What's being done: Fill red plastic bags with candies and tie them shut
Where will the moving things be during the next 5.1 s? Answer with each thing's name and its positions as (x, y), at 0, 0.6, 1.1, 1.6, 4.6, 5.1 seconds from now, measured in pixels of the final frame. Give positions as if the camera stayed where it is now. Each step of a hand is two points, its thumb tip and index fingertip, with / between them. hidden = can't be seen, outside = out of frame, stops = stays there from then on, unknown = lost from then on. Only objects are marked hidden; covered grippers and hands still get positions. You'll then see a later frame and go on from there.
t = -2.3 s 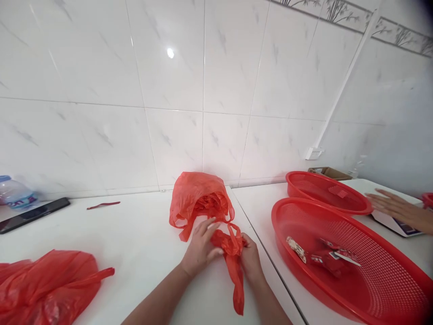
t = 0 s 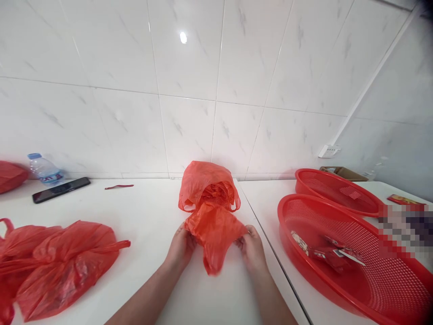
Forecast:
red plastic bag: (214, 232) (221, 234) (216, 238) (222, 243) (236, 274) (236, 276)
left hand: (196, 227)/(198, 225) (192, 227)/(186, 208) (193, 223)/(192, 230) (183, 219)/(184, 218) (207, 248)/(207, 246) (202, 245)/(203, 252)
right hand: (238, 229)/(243, 234) (250, 222)/(240, 220) (251, 230)/(256, 220) (245, 266)/(242, 238) unknown

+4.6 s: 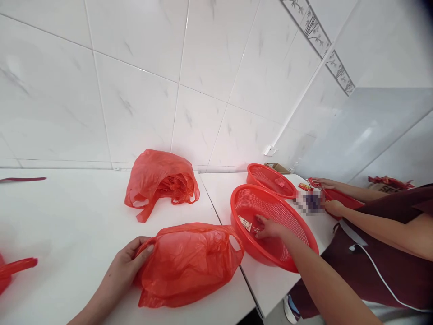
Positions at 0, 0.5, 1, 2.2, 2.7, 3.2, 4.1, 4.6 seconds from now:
red plastic bag: (189, 264) (189, 266) (189, 263) (186, 266) (187, 265) (187, 266) (188, 266) (188, 274)
handful of red candy packets: hidden hidden (234, 226) (183, 266) stops
white and red candy packet: (245, 223) (245, 223) hidden hidden hidden hidden (191, 255) (191, 255)
left hand: (159, 246)/(160, 244) (153, 244)/(154, 251) (152, 243)/(154, 249) (154, 244)/(158, 244) (154, 245)/(158, 245) (153, 246)/(156, 249) (153, 250)/(154, 245) (140, 265)/(135, 235)

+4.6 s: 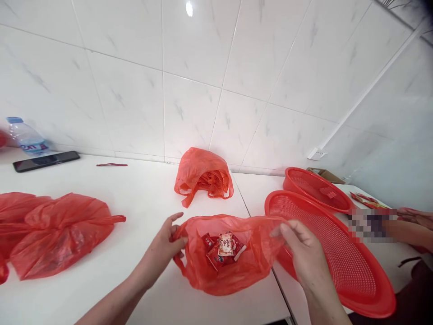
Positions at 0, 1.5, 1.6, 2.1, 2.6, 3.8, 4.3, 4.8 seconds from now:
red plastic bag: (227, 255) (226, 271) (225, 272) (227, 272) (226, 272) (228, 250) (120, 181) (83, 190)
left hand: (189, 236)/(184, 213) (226, 230)/(228, 230) (233, 239)/(237, 229) (227, 228)/(223, 234) (223, 229)/(220, 235) (213, 274)/(225, 258) (81, 196)/(100, 176) (135, 197)/(140, 185)
right hand: (282, 226)/(279, 233) (244, 218)/(228, 226) (243, 219)/(229, 231) (244, 231)/(227, 240) (237, 232)/(226, 225) unknown

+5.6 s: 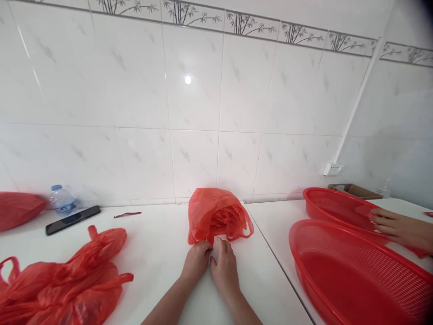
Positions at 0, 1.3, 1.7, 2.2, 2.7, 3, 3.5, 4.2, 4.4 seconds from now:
red plastic bag stuffed with spare bags: (218, 215) (215, 215) (225, 221) (227, 218) (224, 218) stops
left hand: (206, 252)/(212, 256) (211, 238)/(218, 217) (212, 235)/(219, 223) (225, 245)/(235, 231) (227, 238)/(234, 228) (229, 230)/(230, 218) (238, 228)/(240, 223) (235, 225)/(235, 213) (230, 225)/(232, 211)
right hand: (218, 257)/(216, 238) (227, 242)/(222, 231) (233, 268)/(224, 269) (242, 249)/(244, 243) (239, 230)/(247, 224) (241, 237)/(240, 226) (251, 232)/(246, 229) (255, 226)/(259, 222) (255, 227)/(260, 229)

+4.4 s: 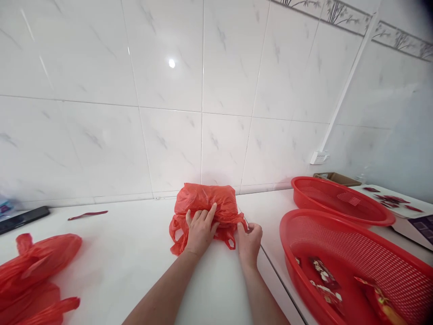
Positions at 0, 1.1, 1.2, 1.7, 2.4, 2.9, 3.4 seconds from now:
red plastic bag stuffed with spare bags: (205, 210) (219, 228) (219, 228) (219, 225) (207, 214) (209, 223) (197, 229)
red plastic bag: hidden (203, 274) (200, 272) (201, 269) (237, 312) (264, 303) outside
left hand: (214, 222)/(216, 205) (224, 224)/(222, 207) (224, 227)/(223, 203) (219, 219)/(218, 200) (210, 202)/(205, 193) (202, 246)/(211, 235) outside
right hand: (242, 222)/(247, 223) (231, 238)/(226, 235) (229, 242)/(225, 232) (225, 252)/(219, 253) outside outside/(268, 303) outside

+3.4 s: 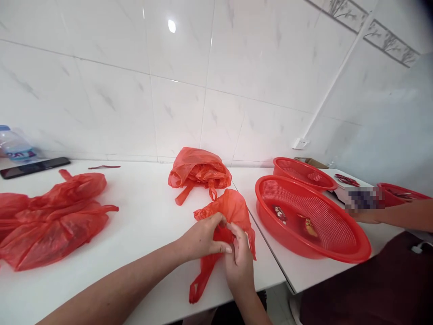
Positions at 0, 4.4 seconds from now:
red plastic bag: (225, 226) (215, 244)
left hand: (232, 251)/(227, 231) (179, 204)/(180, 207)
right hand: (229, 243)/(231, 224) (271, 202)/(269, 202)

